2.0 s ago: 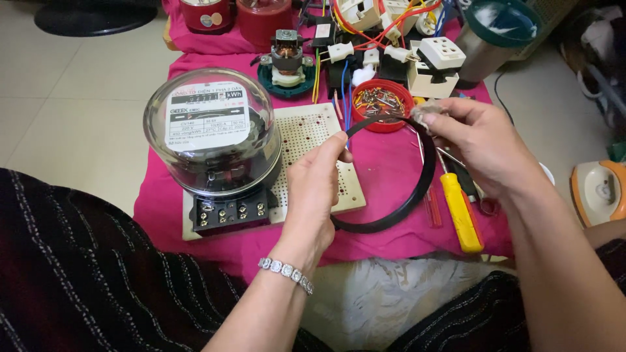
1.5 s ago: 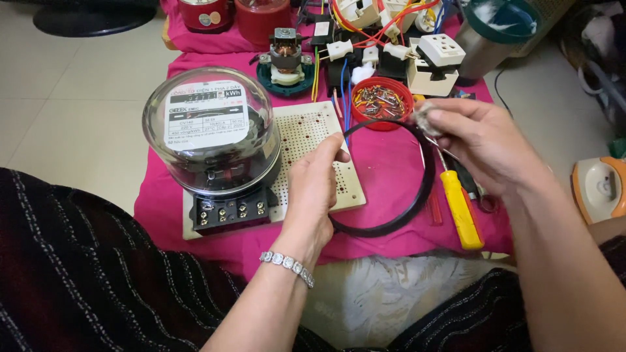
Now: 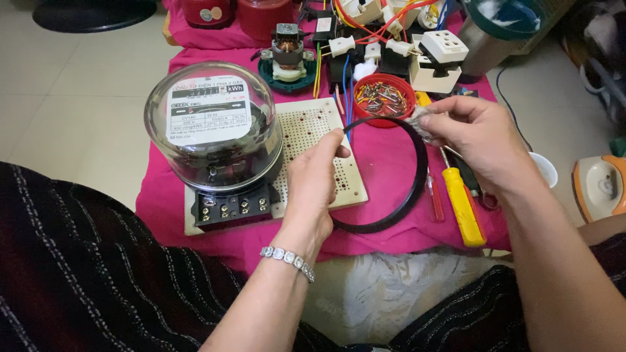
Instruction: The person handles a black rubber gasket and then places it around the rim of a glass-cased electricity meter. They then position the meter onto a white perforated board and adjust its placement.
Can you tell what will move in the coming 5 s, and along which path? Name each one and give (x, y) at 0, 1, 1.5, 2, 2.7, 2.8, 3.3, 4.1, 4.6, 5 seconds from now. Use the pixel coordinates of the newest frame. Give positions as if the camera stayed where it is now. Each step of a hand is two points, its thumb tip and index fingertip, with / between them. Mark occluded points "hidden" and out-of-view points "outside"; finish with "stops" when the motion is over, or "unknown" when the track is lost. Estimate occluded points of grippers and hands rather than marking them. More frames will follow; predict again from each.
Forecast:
black rubber gasket ring: (374, 174) (371, 168) (371, 168) (372, 167) (372, 168) (370, 168) (371, 168) (369, 168) (363, 156) (356, 117)
small grey rag: (419, 121) (423, 126) (427, 135) (423, 120) (433, 125) (435, 131) (436, 130) (424, 128) (417, 129) (406, 195)
left hand: (333, 133)/(345, 156) (341, 130)/(352, 156) (340, 129)/(351, 155) (342, 129)/(353, 155) (343, 131)/(354, 154) (338, 130)/(349, 157) (340, 131)/(351, 157) (335, 131)/(346, 157) (317, 126)/(329, 148) (287, 106)/(306, 128)
right hand: (427, 121)/(423, 114) (431, 118)/(419, 110) (426, 128)/(421, 118) (425, 121)/(421, 114) (427, 119)/(442, 100) (429, 128)/(439, 108) (428, 131)/(435, 118) (426, 125)/(431, 112) (403, 138)/(405, 117) (398, 202)/(394, 206)

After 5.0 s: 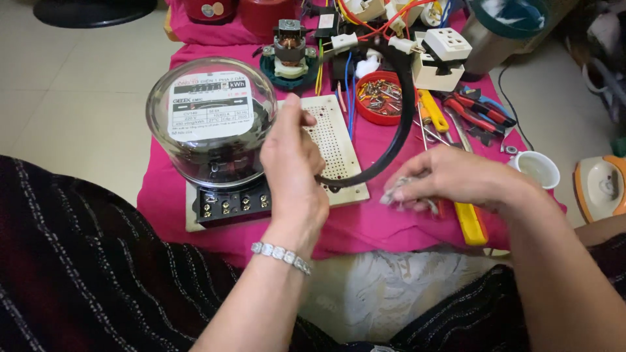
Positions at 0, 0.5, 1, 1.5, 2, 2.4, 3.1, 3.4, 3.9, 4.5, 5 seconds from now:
black rubber gasket ring: (356, 114) (369, 86) (298, 107) (214, 119) (225, 145) stops
white perforated board: (330, 147) (330, 147) (330, 147) (330, 147) (330, 147) (330, 147) (330, 147) (330, 147) (330, 147) (330, 147) (278, 161)
small grey rag: (406, 193) (400, 166) stops
blue wires: (350, 95) (350, 95) (350, 95) (350, 95) (350, 95) (350, 95) (350, 95) (324, 93) (334, 86) (345, 91) (360, 94)
left hand: (287, 103)/(306, 125) (253, 79)/(287, 117) (169, 69)/(196, 41) (130, 116)/(118, 84) (119, 130)/(157, 111) (160, 140)/(168, 125) (149, 126)/(179, 140) (141, 122)/(178, 142) (138, 118)/(181, 140) (147, 119)/(181, 135) (144, 122)/(183, 139)
right hand: (398, 200)/(394, 204) (441, 93)/(412, 152) (377, 88)/(352, 92) (267, 86)/(273, 78) (270, 105)/(272, 105) (265, 110)/(271, 122) (346, 147)/(355, 142) (349, 130)/(356, 130) (360, 120)/(362, 116) (356, 134)/(364, 139) (327, 161)/(347, 150)

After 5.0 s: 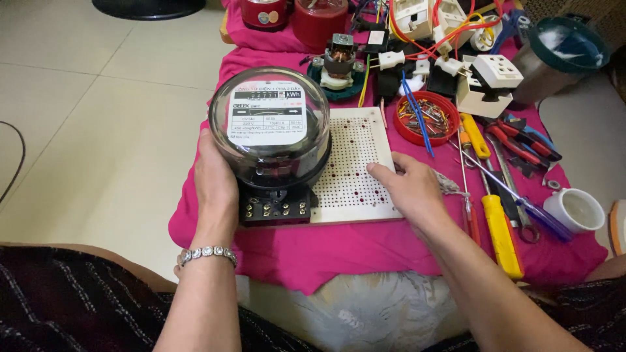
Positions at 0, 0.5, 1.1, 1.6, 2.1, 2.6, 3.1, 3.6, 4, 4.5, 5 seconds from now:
glass-cased electricity meter: (272, 138) (281, 138) (286, 139) (274, 136) (286, 132) (265, 136) (283, 136) (288, 134) (284, 132) stops
left hand: (208, 115)/(234, 134) (212, 117)/(240, 134) (218, 120)/(243, 131) (205, 124)/(231, 135) (211, 108)/(241, 124) (211, 114)/(230, 129) (217, 112)/(246, 133) (215, 116)/(243, 131) (205, 119)/(236, 113) (224, 124)/(247, 120) (212, 122)/(236, 113)
right hand: (367, 170)/(386, 160) (375, 167)/(400, 161) (379, 170)/(402, 163) (375, 159)/(393, 151) (374, 170)/(397, 163) (367, 172)/(389, 162) (377, 178)/(393, 168) (384, 177)/(399, 162) (336, 179)/(343, 151) (303, 185)/(344, 123) (302, 188)/(341, 129)

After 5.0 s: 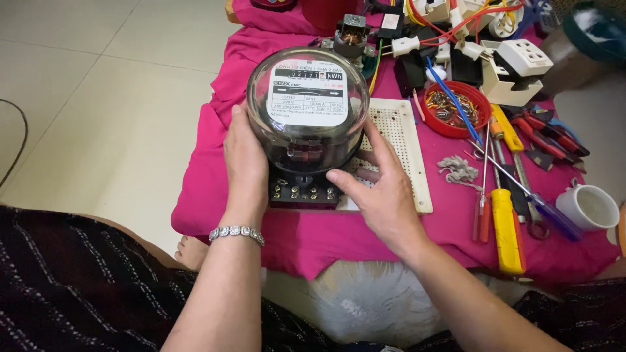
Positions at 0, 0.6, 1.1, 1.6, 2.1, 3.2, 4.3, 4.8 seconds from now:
left hand: (239, 105)/(260, 97) (244, 111)/(259, 101) (240, 96)/(259, 84) (234, 96)/(258, 84) (213, 90)/(261, 92) (242, 64)/(270, 88) (230, 63)/(269, 76) (228, 65)/(256, 80)
right hand: (326, 177)/(368, 117) (324, 176)/(370, 116) (338, 135)/(370, 95) (328, 160)/(363, 110) (336, 165)/(369, 108) (382, 129)/(377, 118) (444, 111)/(447, 115) (448, 148)/(446, 141)

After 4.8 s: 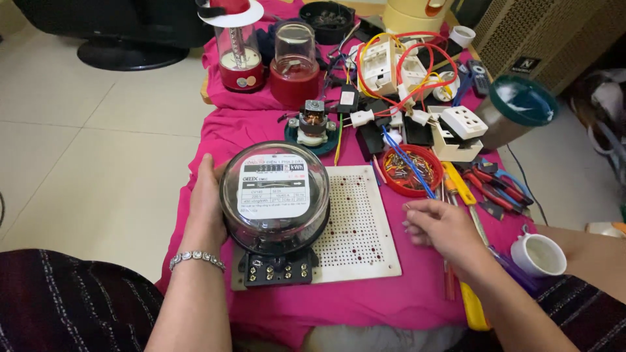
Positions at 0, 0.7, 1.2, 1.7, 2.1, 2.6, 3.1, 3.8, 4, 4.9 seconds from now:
black rubber gasket ring: (277, 210) (277, 210) (279, 212) (279, 217) (279, 220) (283, 219) (273, 225) (268, 231) (274, 236) (281, 234)
glass-cased electricity meter: (275, 203) (275, 203) (277, 206) (277, 209) (278, 212) (283, 210) (270, 220) (273, 224) (280, 230) (285, 229)
white perforated board: (332, 225) (332, 225) (332, 230) (333, 230) (335, 232) (338, 233) (334, 224) (331, 203) (336, 199) (326, 180)
small motor on green base: (312, 127) (312, 127) (312, 127) (312, 127) (312, 127) (312, 127) (312, 127) (312, 127) (312, 127) (291, 118)
left hand: (205, 157)/(233, 163) (227, 150)/(227, 176) (234, 177)/(236, 188) (242, 187)/(232, 179) (240, 177)/(233, 173) (236, 170)/(236, 168) (208, 202)/(204, 202) (191, 259)/(190, 244) (191, 258)/(192, 241) (188, 260)/(188, 239)
right hand: (409, 214)/(408, 206) (399, 237)/(397, 235) (380, 261)/(396, 242) (377, 258)/(398, 239) (380, 253)/(395, 240) (380, 258)/(396, 242) (376, 208)/(383, 201) (332, 176)/(336, 173) (337, 166)/(341, 163) (315, 142)/(321, 161)

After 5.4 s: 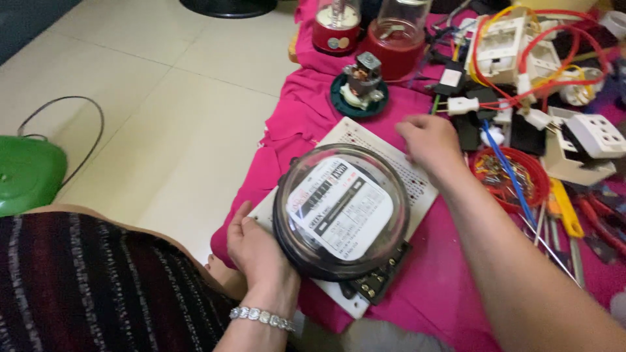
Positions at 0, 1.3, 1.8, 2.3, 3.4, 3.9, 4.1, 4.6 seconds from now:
black rubber gasket ring: (337, 218) (342, 227) (341, 221) (363, 208) (378, 210) (375, 214) (379, 217) (379, 216)
glass-cased electricity meter: (343, 214) (349, 212) (346, 213) (372, 191) (387, 201) (381, 198) stops
white perforated board: (397, 169) (419, 205) (374, 138) (311, 173) (328, 162) (325, 155) stops
left hand: (247, 222)/(250, 203) (254, 242)/(254, 214) (258, 215)/(265, 223) (293, 228)/(290, 223) (310, 245)/(302, 228) (291, 195)/(302, 184) (312, 200)/(315, 192) (314, 208)/(315, 197)
right hand: (403, 127)/(400, 131) (418, 240)/(407, 238) (408, 215)/(417, 205) (417, 180)/(410, 184) (425, 188)/(422, 187) (468, 204)/(457, 185) (456, 230)/(458, 197) (443, 222)/(443, 199)

